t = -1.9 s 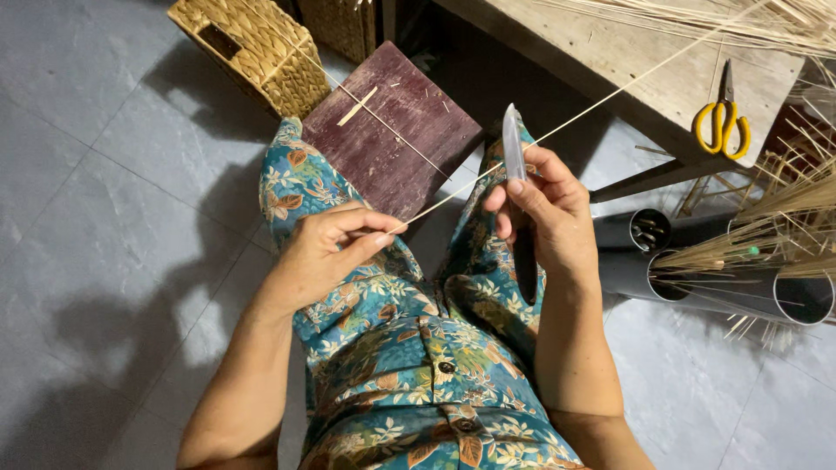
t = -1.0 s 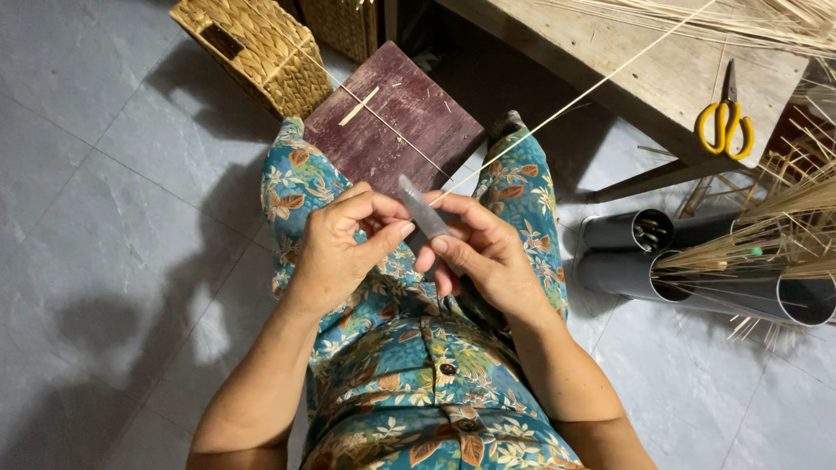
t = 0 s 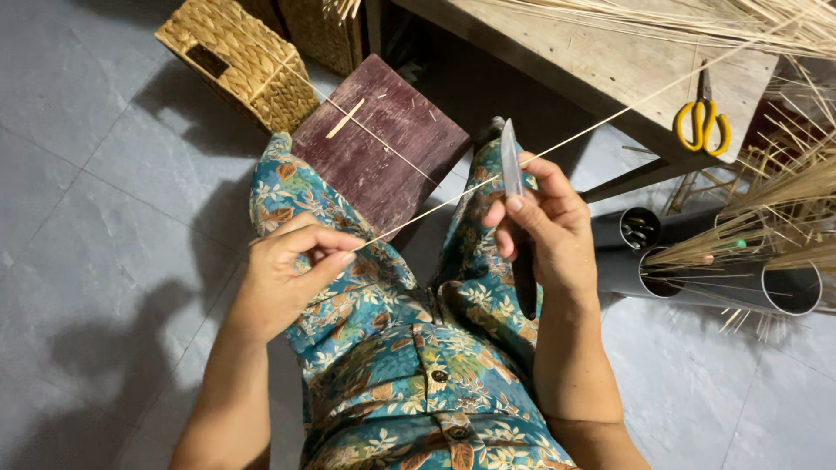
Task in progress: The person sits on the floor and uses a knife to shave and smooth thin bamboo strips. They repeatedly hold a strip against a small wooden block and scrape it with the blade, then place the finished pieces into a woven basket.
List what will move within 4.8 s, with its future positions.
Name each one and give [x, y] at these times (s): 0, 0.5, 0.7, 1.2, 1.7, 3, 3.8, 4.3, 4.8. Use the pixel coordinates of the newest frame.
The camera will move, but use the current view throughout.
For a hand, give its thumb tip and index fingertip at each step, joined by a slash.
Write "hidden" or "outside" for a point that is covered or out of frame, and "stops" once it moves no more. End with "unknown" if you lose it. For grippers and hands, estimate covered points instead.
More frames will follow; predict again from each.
black-handled knife: [519, 213] [535, 211] [500, 222] [444, 241] [504, 220] [472, 229] [458, 237] [530, 222] [556, 211]
long thin bamboo strip: [549, 150] [543, 156] [504, 163] [464, 173] [473, 175] [431, 197] [422, 208] [414, 214] [381, 222]
left hand: [352, 256]/[357, 242] [273, 245]/[276, 227] [257, 250]/[247, 201] [392, 224]/[401, 212] [325, 235]/[337, 220] [373, 230]/[386, 223] [389, 227]/[401, 221] [334, 255]/[348, 241] [356, 238]/[367, 237]
right hand: [509, 198]/[507, 158] [521, 186]/[521, 155] [487, 201]/[485, 170] [431, 230]/[424, 198] [491, 197]/[490, 165] [458, 212]/[451, 182] [442, 225]/[432, 198] [514, 194]/[512, 166] [549, 188]/[550, 160]

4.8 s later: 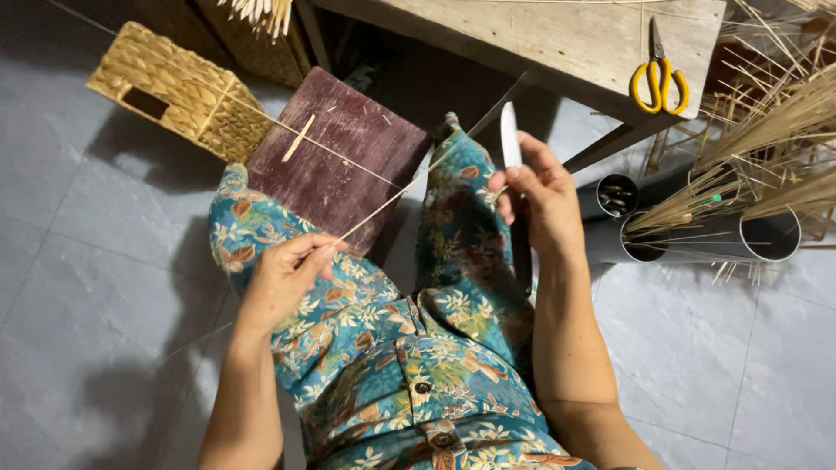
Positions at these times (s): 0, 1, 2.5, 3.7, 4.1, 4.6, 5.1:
black-handled knife: [516, 193] [562, 35] [559, 31] [559, 31] [559, 31] [559, 31] [574, 62]
yellow-handled scissors: [658, 72] [658, 72] [565, 217] [587, 193] [650, 93] [657, 77] [657, 77]
long thin bamboo strip: [353, 230] [344, 246] [357, 230] [363, 244] [350, 242] [357, 233] [353, 214]
left hand: [330, 250]/[342, 246] [331, 259]/[346, 262] [343, 244]/[357, 243] [367, 244]/[381, 241] [351, 245]/[362, 240] [359, 233]/[369, 225] [351, 220]/[356, 212]
right hand: [513, 168]/[510, 140] [540, 24]/[531, 3] [536, 238]/[549, 192] [568, 198]/[576, 176] [646, 97]/[664, 89] [593, 55]/[591, 28] [561, 78]/[567, 89]

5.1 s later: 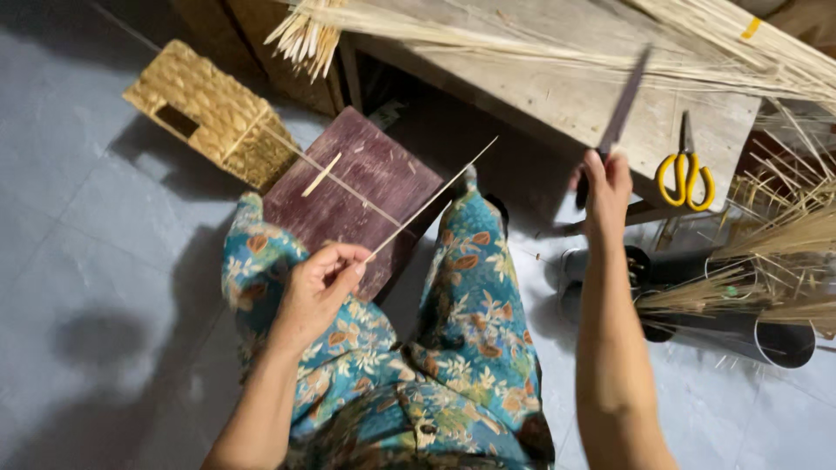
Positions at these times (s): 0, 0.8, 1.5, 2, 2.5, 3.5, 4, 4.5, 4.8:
black-handled knife: [606, 144] [445, 348] [546, 323] [456, 355] [586, 322] [488, 348] [526, 351] [461, 366] [461, 360]
long thin bamboo strip: [366, 260] [404, 299] [391, 327] [405, 319] [388, 318] [441, 304] [427, 304] [452, 299] [453, 301]
left hand: [363, 266]/[369, 258] [395, 308]/[399, 299] [378, 337]/[381, 325] [399, 326]/[402, 316] [377, 326]/[382, 314] [406, 326]/[406, 317] [407, 317]/[409, 309] [412, 319]/[411, 313] [414, 322]/[410, 317]
right hand: [590, 149]/[594, 159] [437, 323]/[432, 266] [544, 289]/[543, 249] [450, 330]/[444, 287] [584, 278]/[582, 239] [482, 314]/[471, 281] [525, 316]/[522, 268] [457, 336]/[446, 292] [455, 332]/[439, 295]

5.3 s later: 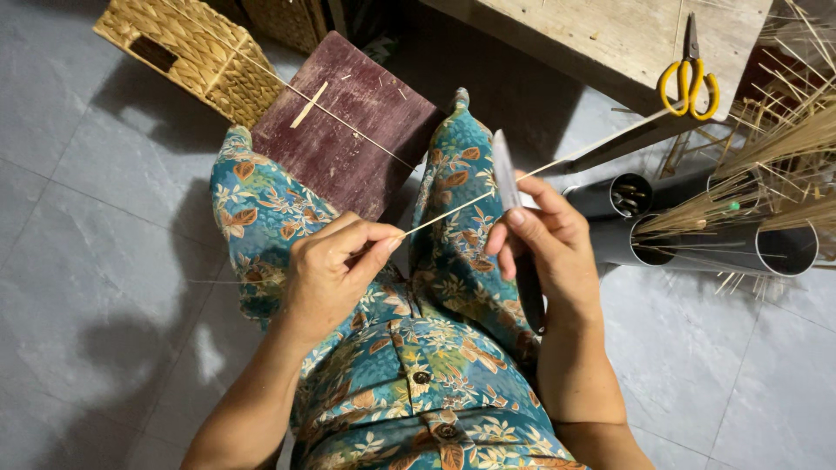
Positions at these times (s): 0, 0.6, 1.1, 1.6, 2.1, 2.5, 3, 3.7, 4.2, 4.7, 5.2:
black-handled knife: [517, 228] [463, 249] [589, 207] [499, 228] [522, 218] [460, 257] [573, 206] [476, 241] [558, 206] [474, 237] [548, 210]
long thin bamboo strip: [438, 218] [432, 218] [405, 215] [468, 195] [452, 202] [451, 208] [455, 205] [488, 188] [486, 186] [491, 176] [492, 186]
left hand: [395, 239]/[394, 232] [396, 234]/[397, 228] [375, 233]/[377, 225] [390, 234]/[396, 226] [388, 235]/[392, 227] [406, 231]/[407, 224] [380, 237]/[386, 228] [396, 234]/[397, 229] [383, 230]/[385, 222] [399, 225]/[400, 217] [388, 229]/[390, 222]
right hand: [515, 213]/[504, 179] [456, 236]/[444, 207] [595, 181]/[600, 140] [493, 213]/[485, 177] [518, 202]/[511, 172] [458, 241]/[447, 201] [575, 180]/[573, 148] [475, 225]/[464, 188] [557, 180]/[554, 150] [467, 223]/[456, 186] [548, 187]/[542, 159]

